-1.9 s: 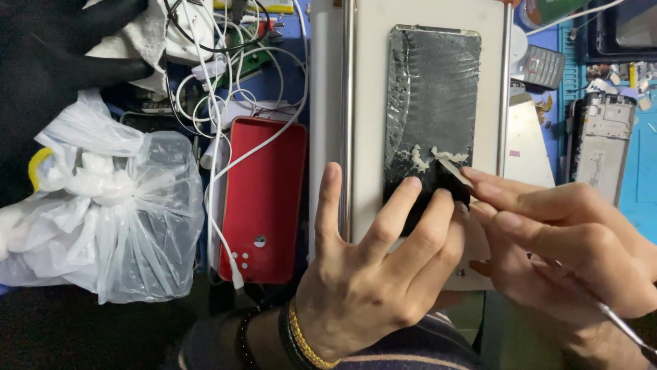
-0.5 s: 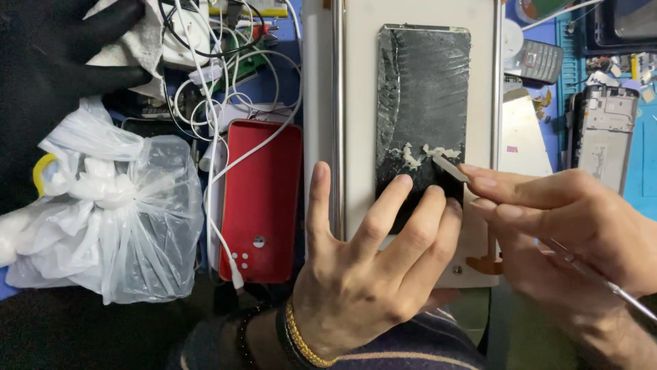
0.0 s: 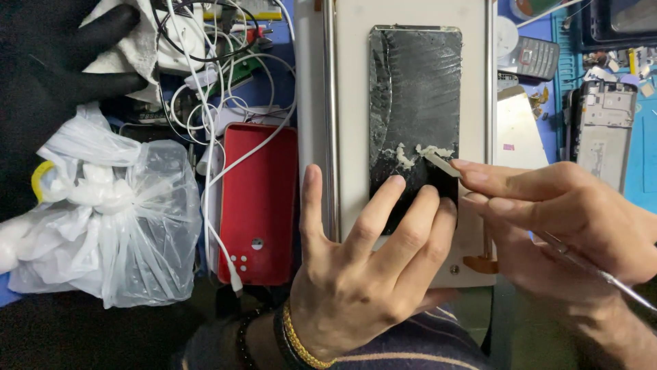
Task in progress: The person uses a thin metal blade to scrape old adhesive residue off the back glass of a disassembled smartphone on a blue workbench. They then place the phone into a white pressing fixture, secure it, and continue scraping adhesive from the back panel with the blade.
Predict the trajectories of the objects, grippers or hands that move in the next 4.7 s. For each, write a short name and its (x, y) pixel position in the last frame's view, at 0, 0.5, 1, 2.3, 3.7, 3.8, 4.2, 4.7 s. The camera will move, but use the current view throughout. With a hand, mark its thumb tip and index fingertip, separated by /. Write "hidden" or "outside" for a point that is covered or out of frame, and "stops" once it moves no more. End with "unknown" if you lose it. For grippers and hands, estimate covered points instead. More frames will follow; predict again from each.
thin metal scraper blade with long handle: (544, 237) (545, 243) (559, 251) (569, 254) (564, 252) (561, 252) (561, 262) (559, 264)
left hand: (472, 278)/(440, 204) (466, 268)/(447, 204) (464, 266)/(448, 205) (474, 270)/(456, 200) (483, 286)/(451, 206) (480, 288)/(453, 206) (466, 267)/(451, 206) (462, 260)/(453, 208)
right hand: (491, 200)/(508, 208) (490, 195)/(511, 209) (507, 222)/(517, 223) (522, 234)/(526, 226) (511, 219)/(515, 215) (504, 219)/(508, 208) (507, 230)/(516, 227) (513, 222)/(511, 225)

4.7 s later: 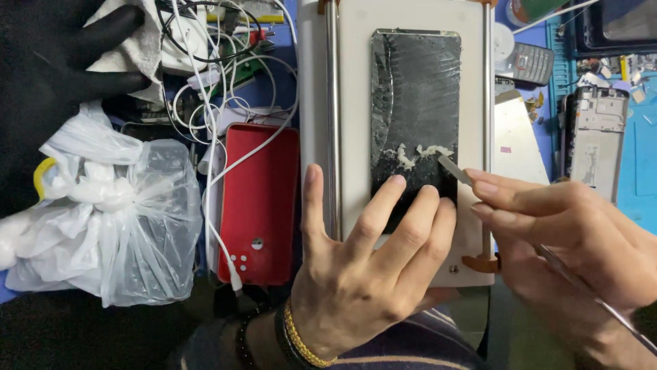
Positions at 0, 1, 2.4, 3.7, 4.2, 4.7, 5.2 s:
thin metal scraper blade with long handle: (546, 255) (548, 244) (551, 238) (550, 241) (550, 245) (552, 254) (554, 247)
left hand: (453, 253)/(444, 203) (478, 283)/(449, 202) (467, 281)/(444, 205) (457, 263)/(441, 207) (459, 262)/(448, 205) (460, 265)/(444, 207) (459, 260)/(442, 214)
right hand: (502, 216)/(500, 219) (487, 213)/(494, 204) (503, 206)/(517, 212) (474, 198)/(503, 205) (477, 222)/(501, 208) (484, 224)/(499, 214) (492, 218)/(504, 215)

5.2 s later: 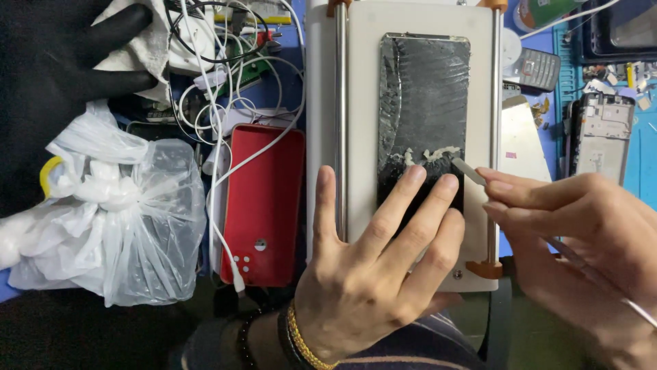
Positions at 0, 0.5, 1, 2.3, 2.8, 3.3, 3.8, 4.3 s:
thin metal scraper blade with long handle: (563, 249) (571, 247) (572, 249) (563, 235) (568, 235) (572, 235) (572, 230) (574, 222)
left hand: (465, 260)/(449, 214) (469, 284)/(451, 204) (470, 287)/(452, 203) (467, 279)/(451, 214) (475, 277)/(449, 213) (476, 287)/(448, 212) stops
right hand: (500, 218)/(512, 215) (508, 217)/(525, 220) (507, 211)/(527, 218) (499, 186)/(523, 203) (499, 184)/(524, 199) (499, 177)/(524, 196) (498, 179)/(521, 191) (498, 176)/(533, 188)

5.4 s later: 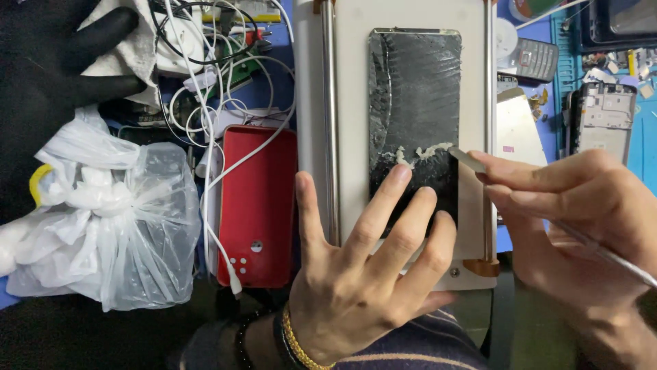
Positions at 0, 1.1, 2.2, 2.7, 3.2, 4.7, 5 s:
thin metal scraper blade with long handle: (571, 231) (575, 233) (566, 242) (562, 243) (562, 241) (562, 251) (566, 247)
left hand: (470, 290)/(439, 216) (467, 287)/(437, 222) (471, 284)/(444, 221) (443, 249)/(440, 225) (456, 260)/(440, 224) (442, 252)/(446, 225) (459, 255)/(451, 226)
right hand: (497, 184)/(538, 195) (504, 181)/(539, 200) (500, 195)/(531, 211) (492, 191)/(514, 216) (492, 196)/(495, 195) (497, 181)/(500, 203) (496, 181)/(537, 203)

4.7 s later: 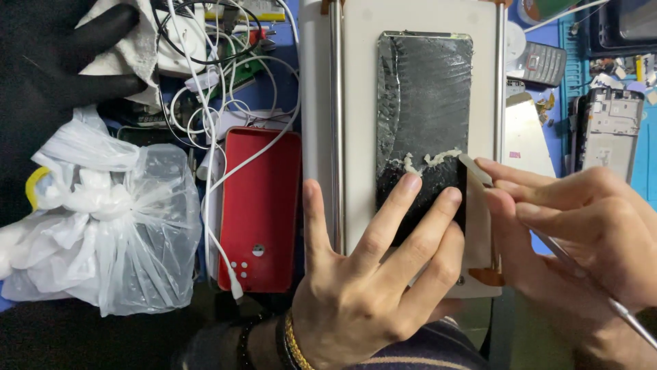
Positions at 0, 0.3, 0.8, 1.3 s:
thin metal scraper blade with long handle: (560, 254) (564, 251) (530, 271) (526, 279)
left hand: (442, 255)/(445, 228) (458, 259)/(450, 230) (456, 299)/(458, 266) (444, 293)/(448, 258)
right hand: (495, 185)/(498, 206) (495, 185)/(535, 207) (484, 217)/(476, 238) (472, 188)/(504, 223)

